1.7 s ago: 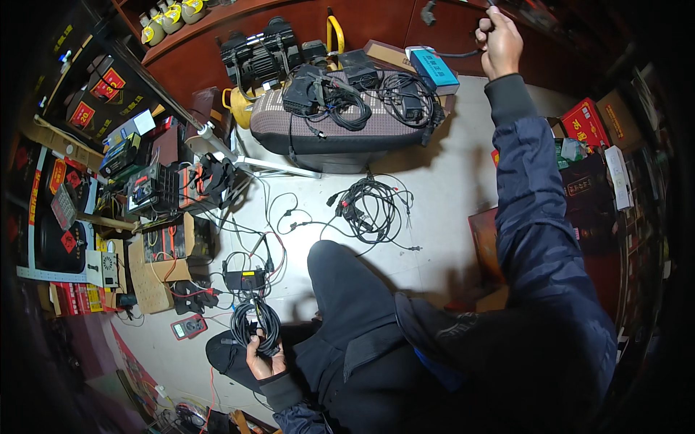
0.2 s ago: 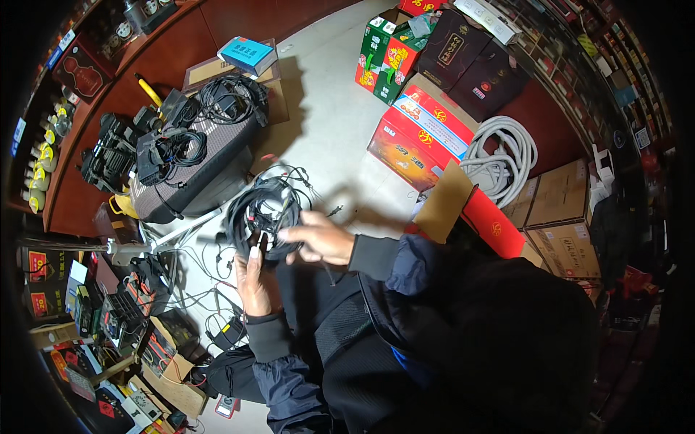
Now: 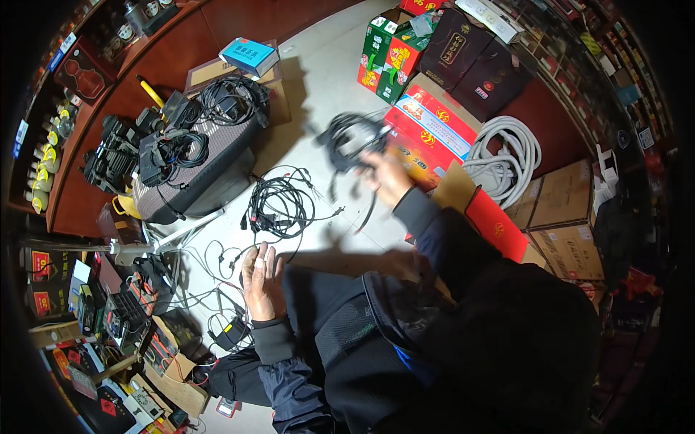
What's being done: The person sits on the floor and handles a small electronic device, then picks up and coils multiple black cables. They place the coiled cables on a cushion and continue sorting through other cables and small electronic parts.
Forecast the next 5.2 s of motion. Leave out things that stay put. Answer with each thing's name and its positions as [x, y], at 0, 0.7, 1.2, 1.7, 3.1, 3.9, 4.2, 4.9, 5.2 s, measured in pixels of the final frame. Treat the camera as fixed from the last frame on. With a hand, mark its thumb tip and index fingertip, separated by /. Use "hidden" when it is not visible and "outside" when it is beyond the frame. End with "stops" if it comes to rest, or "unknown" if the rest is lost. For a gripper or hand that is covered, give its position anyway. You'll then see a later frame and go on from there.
coiled black cable: [354, 142] [438, 117] [438, 117] [438, 117] [438, 117] [438, 117] hidden hidden hidden
short black cable piece: [370, 204] [369, 156] hidden hidden hidden hidden hidden hidden hidden
coiled black power cords with plugs: [185, 149] [185, 149] [185, 149] [185, 149] [242, 246] [412, 125] [438, 117] stops
left hand: [255, 263]/[254, 249] [253, 279]/[257, 269] [246, 293]/[251, 284] [233, 315]/[237, 304] [225, 276]/[226, 259] [257, 293]/[250, 278] [250, 296]/[244, 280] [205, 334]/[198, 320] [194, 363]/[188, 346]
right hand: [365, 153]/[363, 153] [382, 158]/[378, 157] [466, 112]/[469, 115] [364, 150]/[361, 149] [252, 223]/[241, 235] [422, 134]/[420, 130] [438, 138]/[443, 137] [310, 186]/[306, 180] [238, 257]/[232, 250]

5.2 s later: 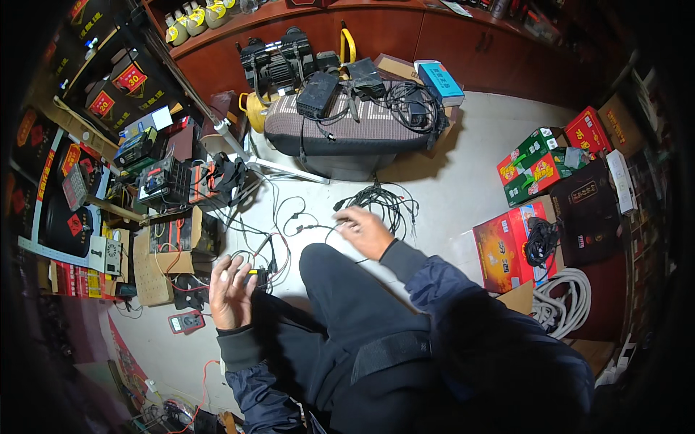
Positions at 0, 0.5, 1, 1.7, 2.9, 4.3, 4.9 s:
tangled black cables with red connector: [380, 208] [380, 208] [380, 208] [368, 209] [321, 192] [335, 269] [339, 269]
left hand: [220, 277]/[225, 258] [210, 277]/[224, 257] [177, 287]/[189, 264] [189, 258]/[205, 247] [249, 208]/[259, 207] [306, 218]/[319, 206] [369, 245]/[370, 228]
right hand: [341, 229]/[339, 218] [335, 245]/[329, 234] [396, 271]/[401, 262] [364, 211]/[361, 203] [342, 151]/[338, 144] [325, 214]/[313, 191] [347, 261]/[327, 226]

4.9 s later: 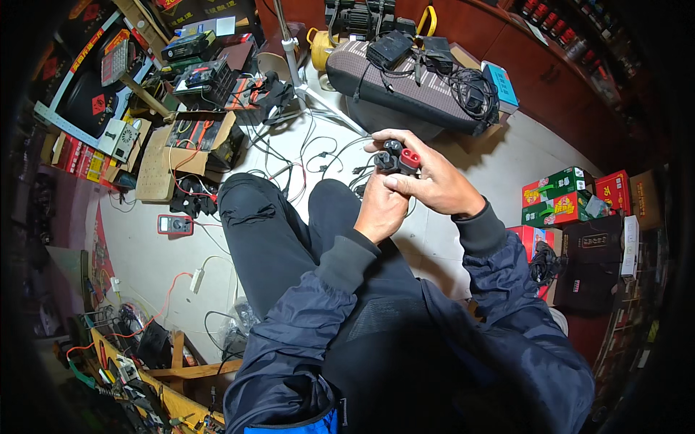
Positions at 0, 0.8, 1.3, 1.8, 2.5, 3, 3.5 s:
tangled black cables with red connector: [391, 168] [353, 139] [338, 126] [360, 123] [392, 118] [400, 146] [375, 187]
left hand: [405, 182]/[412, 166] [212, 100]/[224, 115] [191, 108]/[203, 122] [95, 122]/[102, 139] [187, 92]/[191, 117] [94, 108]/[97, 129] unknown
right hand: [389, 178]/[380, 139] [389, 161]/[391, 156] [386, 138]/[389, 143] [451, 140]/[450, 146] [498, 29]/[485, 30] [515, 75]/[510, 84] [466, 153]/[462, 154]

